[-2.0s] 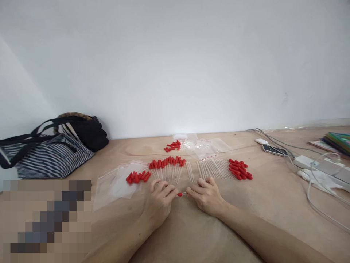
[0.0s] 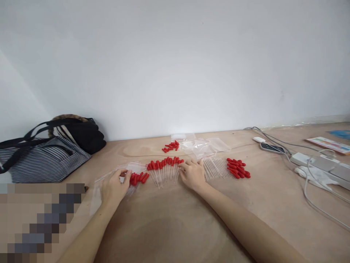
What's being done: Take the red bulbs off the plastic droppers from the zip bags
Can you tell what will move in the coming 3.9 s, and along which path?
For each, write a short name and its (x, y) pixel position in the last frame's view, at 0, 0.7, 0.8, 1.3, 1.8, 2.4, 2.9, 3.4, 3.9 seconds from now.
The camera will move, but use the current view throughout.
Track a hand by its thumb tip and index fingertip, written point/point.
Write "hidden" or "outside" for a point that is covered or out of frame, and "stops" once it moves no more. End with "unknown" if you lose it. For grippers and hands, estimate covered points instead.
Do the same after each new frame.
red rubber bulb: (181, 161) (183, 163) (183, 163) (180, 183) (177, 193) (179, 200) (163, 189) (128, 173) hidden
clear dropper tube: (183, 174) (186, 172) (186, 172) (192, 181) (187, 192) (188, 198) (197, 189) (199, 163) (199, 165)
left hand: (130, 171)/(129, 173) (140, 175)/(138, 177) (142, 176)/(141, 178) (166, 189)/(166, 176) (176, 196)/(177, 193) (176, 197)/(177, 201) (162, 189)/(165, 189) (130, 175)/(129, 171) (133, 172)/(130, 171)
right hand: (181, 168)/(179, 168) (187, 171)/(190, 173) (188, 171)/(191, 173) (197, 179)/(198, 183) (194, 191)/(191, 193) (192, 197)/(194, 199) (199, 189)/(198, 189) (199, 164)/(199, 162) (199, 164)/(200, 164)

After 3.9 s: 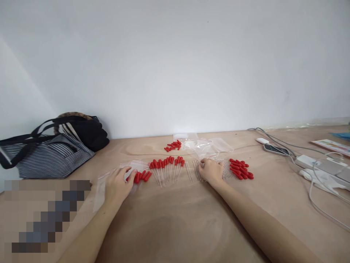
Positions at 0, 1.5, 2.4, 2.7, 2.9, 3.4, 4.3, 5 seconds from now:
red rubber bulb: hidden (182, 193) (181, 198) (172, 189) (151, 170) (146, 173) (147, 169) (147, 169)
clear dropper tube: hidden (194, 191) (189, 196) (194, 187) (199, 178) (207, 165) hidden hidden
clear dropper tube: hidden hidden hidden hidden hidden hidden (179, 170) (187, 164)
left hand: (135, 170)/(133, 169) (178, 196)/(180, 186) (181, 196)/(180, 202) (171, 189)/(174, 188) (149, 173)/(152, 168) (151, 172)/(148, 168) (157, 179)/(158, 181) (159, 180)/(160, 178)
right hand: (201, 164)/(202, 164) (200, 189)/(199, 192) (192, 195)/(193, 195) (197, 187)/(196, 188) (202, 180)/(199, 181) (208, 167)/(206, 166) (181, 167)/(183, 168) (189, 165)/(191, 167)

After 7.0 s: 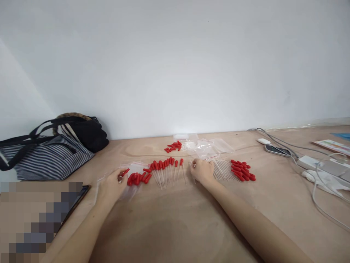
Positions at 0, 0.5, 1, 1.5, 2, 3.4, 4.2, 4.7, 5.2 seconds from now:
red rubber bulb: (125, 172) (121, 178) (124, 182) (124, 182) (124, 182) hidden hidden hidden hidden
red rubber bulb: (181, 161) (181, 161) (179, 162) (176, 168) (182, 199) (135, 170) (120, 181) stops
clear dropper tube: (178, 175) (178, 175) (182, 170) (186, 176) (192, 198) (195, 168) hidden hidden hidden
red rubber bulb: hidden hidden hidden hidden (176, 163) (176, 163) (176, 163) (177, 163) (187, 166)
clear dropper tube: hidden hidden hidden hidden (175, 176) (175, 176) (175, 176) (180, 178) (186, 180)
left hand: (126, 175)/(127, 171) (128, 173)/(128, 180) (156, 181)/(156, 181) (168, 189)/(169, 177) (180, 199)/(184, 200) (135, 171)/(137, 168) (147, 174)/(147, 174) (177, 171)/(174, 171) (184, 181)/(185, 185)
right hand: (193, 164)/(194, 166) (190, 163)/(191, 165) (184, 169)/(186, 171) (190, 178)/(192, 179) (197, 198)/(200, 200) (195, 170)/(195, 174) (180, 170)/(183, 170) (187, 166)/(188, 167) (188, 180)/(186, 181)

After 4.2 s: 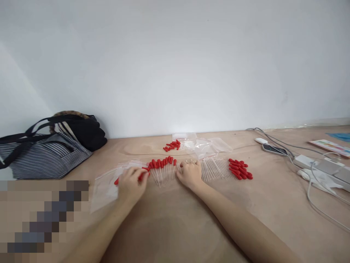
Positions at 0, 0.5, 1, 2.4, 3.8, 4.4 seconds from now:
red rubber bulb: (174, 162) (175, 162) (185, 165) (153, 180) hidden hidden
clear dropper tube: (173, 175) (178, 177) (184, 179) (192, 181) hidden hidden
red rubber bulb: hidden hidden (172, 159) (172, 159) (174, 160) (190, 189)
clear dropper tube: hidden hidden (169, 171) (169, 171) hidden (182, 190)
left hand: (146, 172)/(145, 173) (175, 169)/(173, 169) (183, 179)/(183, 183) (152, 181)/(156, 177) (173, 166)/(170, 167) (178, 190)/(178, 195)
right hand: (178, 169)/(181, 168) (185, 164)/(187, 166) (186, 179)/(184, 180) (197, 182)/(194, 186) (201, 179)/(207, 187) (190, 189)/(189, 186)

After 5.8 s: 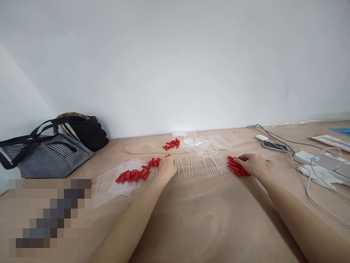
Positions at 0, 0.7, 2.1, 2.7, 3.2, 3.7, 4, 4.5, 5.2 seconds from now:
red rubber bulb: (168, 156) (168, 157) (203, 179) (241, 151) (242, 156) (240, 159) hidden hidden hidden
clear dropper tube: hidden hidden (183, 204) (173, 162) (176, 167) (176, 168) (176, 168) hidden hidden
left hand: (173, 163)/(173, 164) (170, 162)/(168, 165) (180, 207)/(180, 217) (176, 161)/(173, 158) (178, 162)/(176, 160) (168, 167)/(167, 171) (154, 178)/(153, 181) (161, 171)/(155, 176) (178, 174)/(177, 181)
right hand: (234, 158)/(239, 160) (240, 154)/(240, 158) (207, 183)/(201, 186) (241, 151)/(242, 153) (241, 155)/(244, 158) (239, 161)/(244, 161) (241, 158)/(244, 161) (224, 161)/(225, 164) (194, 183)/(194, 182)

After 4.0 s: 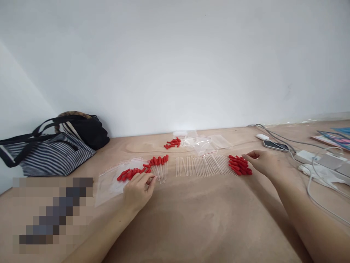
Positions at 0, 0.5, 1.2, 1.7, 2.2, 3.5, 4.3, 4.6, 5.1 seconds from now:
red rubber bulb: hidden hidden (176, 158) (172, 184) (173, 191) hidden hidden hidden hidden
clear dropper tube: hidden hidden (178, 176) (184, 184) (182, 191) (184, 163) hidden hidden hidden
red rubber bulb: (167, 157) (167, 157) (167, 157) (167, 157) (167, 157) (167, 157) (178, 151) (181, 160) (173, 188)
clear dropper tube: hidden hidden hidden (167, 169) (167, 169) (167, 169) (177, 167) (184, 174) (182, 187)
left hand: (155, 176)/(154, 179) (162, 170)/(156, 174) (180, 173)/(178, 180) (173, 186)/(174, 179) (169, 187)/(171, 191) (165, 170)/(163, 169) (177, 161)/(175, 169) (184, 173)/(185, 178) (173, 187)/(174, 189)
right hand: (243, 157)/(246, 160) (225, 160)/(227, 163) (195, 182)/(195, 180) (188, 185)/(187, 188) (189, 189)/(191, 193) (186, 163)/(188, 162) (193, 175)/(192, 177) (182, 179)/(181, 188) (187, 187)/(189, 189)

